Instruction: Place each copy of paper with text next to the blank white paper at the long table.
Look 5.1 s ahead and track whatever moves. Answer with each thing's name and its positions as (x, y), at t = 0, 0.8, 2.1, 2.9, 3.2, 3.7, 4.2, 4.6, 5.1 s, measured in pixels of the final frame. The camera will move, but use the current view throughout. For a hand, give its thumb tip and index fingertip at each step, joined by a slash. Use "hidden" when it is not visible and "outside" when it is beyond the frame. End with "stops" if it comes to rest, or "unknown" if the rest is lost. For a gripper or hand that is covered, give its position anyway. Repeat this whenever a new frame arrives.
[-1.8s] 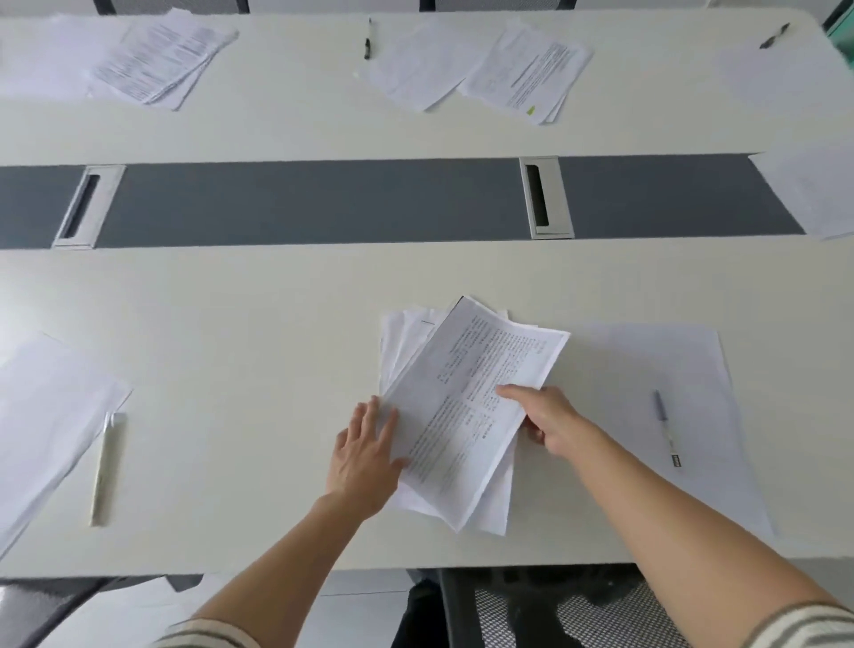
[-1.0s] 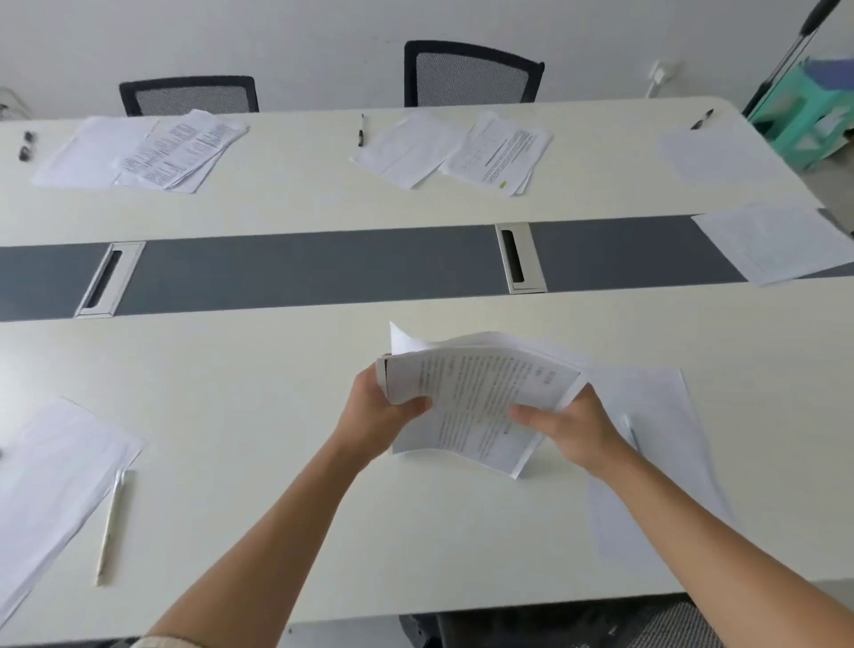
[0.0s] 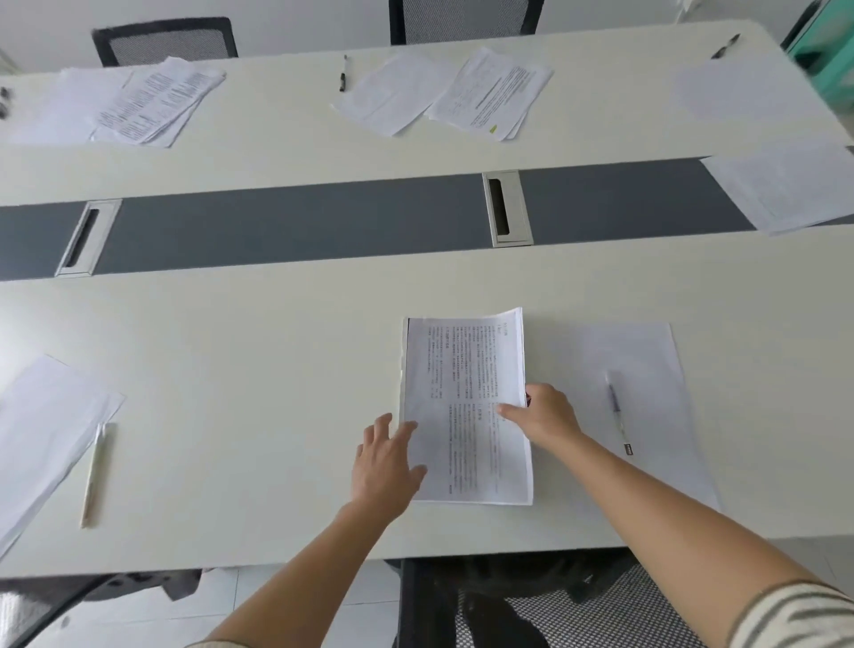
stack of papers with dense text: (466, 408) (462, 409) (491, 357) stops
blank white sheet: (627, 414) (608, 401) hidden hidden hidden hidden hidden hidden hidden
white pen: (92, 474) (92, 474) (92, 474) (92, 474) (92, 474) (92, 474) (34, 445) (15, 450) (25, 432)
left hand: (426, 460)/(413, 414) (457, 494)/(449, 437) outside outside outside outside outside outside outside
right hand: (498, 406)/(510, 410) (576, 466)/(588, 409) outside outside outside outside/(0, 532) (14, 461)/(30, 455) outside/(35, 449) (37, 493)/(84, 433)

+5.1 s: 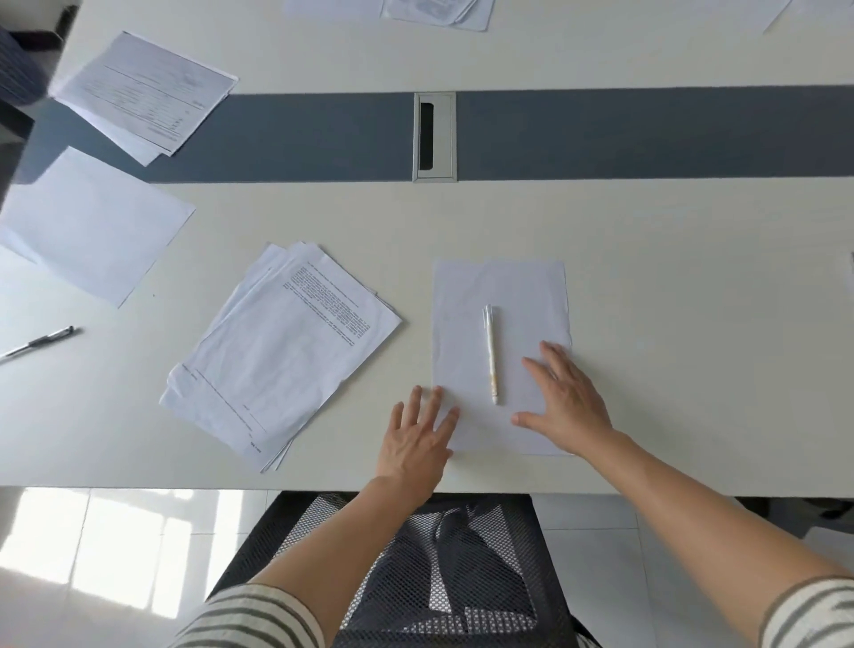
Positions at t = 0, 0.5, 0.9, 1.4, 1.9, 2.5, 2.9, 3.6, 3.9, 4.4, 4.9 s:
stack of papers with one paragraph: (283, 353) (283, 341) (295, 375) (265, 319) (307, 322) (351, 365) (351, 359) stops
left hand: (448, 441)/(454, 399) (306, 395)/(296, 361) (255, 447)/(246, 402) (174, 334)/(169, 279) (215, 321)/(220, 309) (290, 423)/(289, 381) (325, 449)/(327, 383) (325, 437)/(326, 375) (282, 433)/(289, 418) outside outside
right hand: (512, 412)/(529, 355) (475, 376)/(487, 347) (317, 375)/(329, 377) (290, 347)/(286, 340) (319, 337)/(344, 340) (382, 351)/(402, 365) (465, 411)/(490, 359) (455, 409)/(478, 359) (445, 431)/(448, 416) outside outside

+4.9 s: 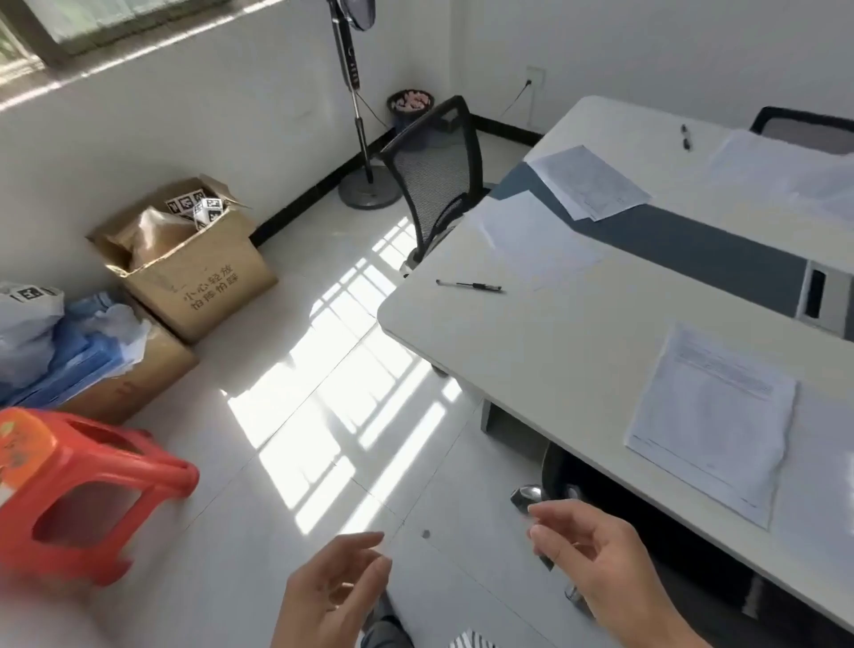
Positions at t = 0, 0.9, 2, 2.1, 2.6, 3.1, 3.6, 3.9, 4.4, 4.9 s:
stack of printed forms with tables: (588, 183) (588, 183) (588, 183) (588, 183) (588, 183) (588, 183) (588, 183) (588, 183) (568, 183) (597, 133)
left hand: (393, 574)/(397, 559) (150, 267)/(152, 256) (300, 62)/(309, 68) (321, 50)/(326, 53) (418, 45)/(423, 44) (501, 43)/(506, 42) (525, 100)/(529, 102) (547, 144)/(565, 151) (545, 137)/(563, 145) (599, 81)/(614, 79)
right hand: (531, 538)/(526, 523) (274, 249)/(266, 235) (338, 69)/(351, 93) (368, 75)/(371, 83) (446, 79)/(450, 80) (467, 78)/(472, 74) (499, 119)/(502, 127) (534, 150)/(527, 169) (570, 153)/(568, 163) (582, 97)/(595, 86)

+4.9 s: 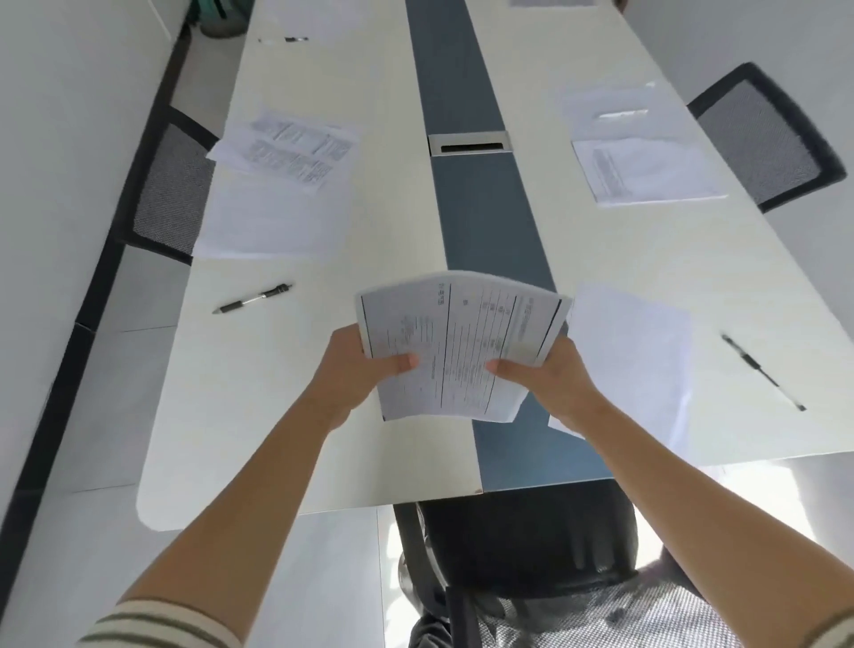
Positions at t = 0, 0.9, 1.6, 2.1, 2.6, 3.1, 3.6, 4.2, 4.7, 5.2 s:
stack of printed forms with tables: (458, 345) (472, 389) (469, 384) (467, 375) (466, 375) (470, 376) (473, 379) (475, 380) (468, 385) (468, 385)
blank white sheet: (630, 363) (630, 363) (600, 371) stops
slim black capped pen: (762, 371) (762, 371) (762, 371) (760, 368) (625, 346) (592, 379) stops
left hand: (417, 362)/(414, 328) (443, 454)/(438, 418) (465, 464)/(457, 421) (467, 456)/(456, 416) (458, 465)/(443, 425) (456, 462)/(444, 423) (452, 461)/(443, 421) (454, 461)/(445, 427) (419, 559)/(419, 543) outside
right hand: (485, 366)/(492, 334) (539, 357)/(547, 362) (576, 423)/(587, 382) (739, 389)/(758, 366) (642, 364)/(632, 354) (582, 403)/(610, 369) (589, 404)/(604, 392) (593, 402)/(607, 400) (583, 545)/(584, 543) outside

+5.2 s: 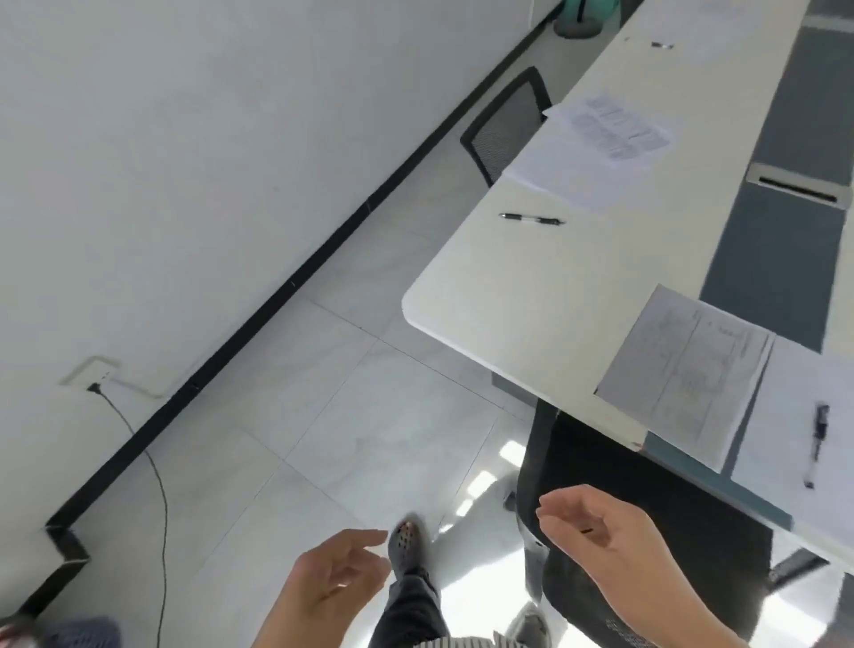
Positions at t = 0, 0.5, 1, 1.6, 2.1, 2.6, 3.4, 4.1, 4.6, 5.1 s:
stack of papers with two-column text: (611, 128) (611, 128) (611, 128) (611, 128) (611, 128) (611, 128) (611, 128) (613, 121) (645, 52) (623, 107)
left hand: (378, 576)/(389, 554) (150, 415)/(160, 402) (209, 199)/(215, 194) (268, 75)/(276, 72) (380, 29)/(388, 28) outside (592, 58)/(597, 68) (579, 84)/(599, 93) outside (646, 27)/(659, 29)
right hand: (542, 526)/(537, 515) (306, 379)/(303, 366) (330, 200)/(331, 192) (361, 97)/(365, 90) (427, 80)/(433, 75) (510, 39)/(516, 37) (566, 74)/(568, 86) (619, 92)/(623, 96) (637, 12)/(651, 18) (633, 69)/(636, 71)

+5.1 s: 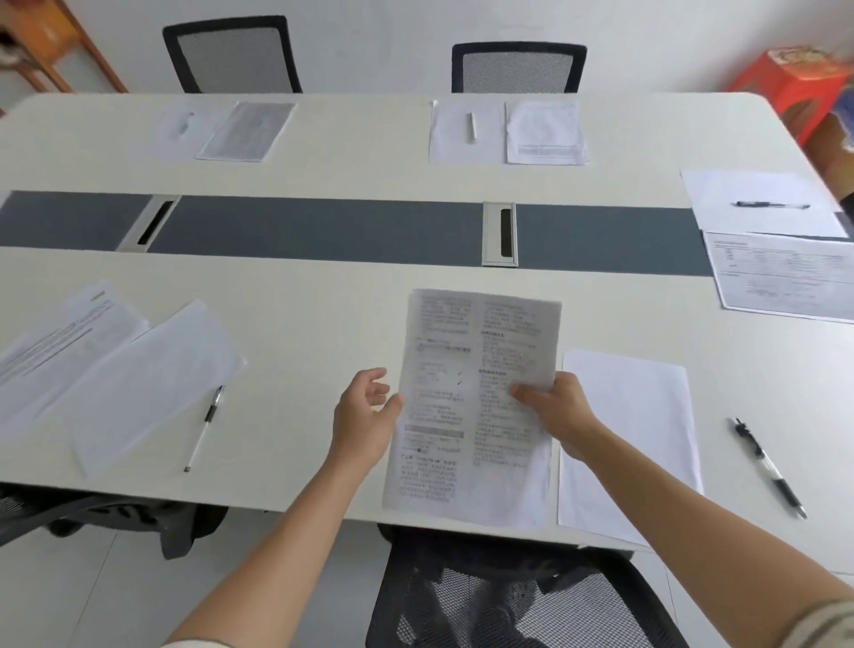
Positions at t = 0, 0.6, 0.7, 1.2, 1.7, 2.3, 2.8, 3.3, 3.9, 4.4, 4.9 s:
stack of papers with two-column text: (476, 405) (469, 427) (469, 427) (466, 423) (466, 422) (466, 422) (466, 422) (466, 422) (466, 422) hidden hidden
blank white sheet: (630, 441) (630, 441) (628, 440) (611, 439) (612, 441) (612, 441) (612, 441) (612, 441) hidden hidden hidden
black and white click pen: (770, 466) (770, 466) (770, 466) (770, 466) (766, 462) (598, 429) (602, 423) (602, 423) hidden hidden hidden
left hand: (399, 392)/(390, 373) (448, 486)/(444, 443) (453, 494)/(449, 444) (456, 496)/(448, 445) (459, 484)/(446, 444) (454, 492)/(439, 448) (430, 488)/(430, 473) outside outside outside outside
right hand: (513, 388)/(508, 383) (579, 451)/(596, 411) (590, 498)/(608, 443) (575, 496)/(590, 439) (770, 474)/(781, 469) (604, 455)/(606, 445) (585, 447)/(585, 437) outside outside outside outside

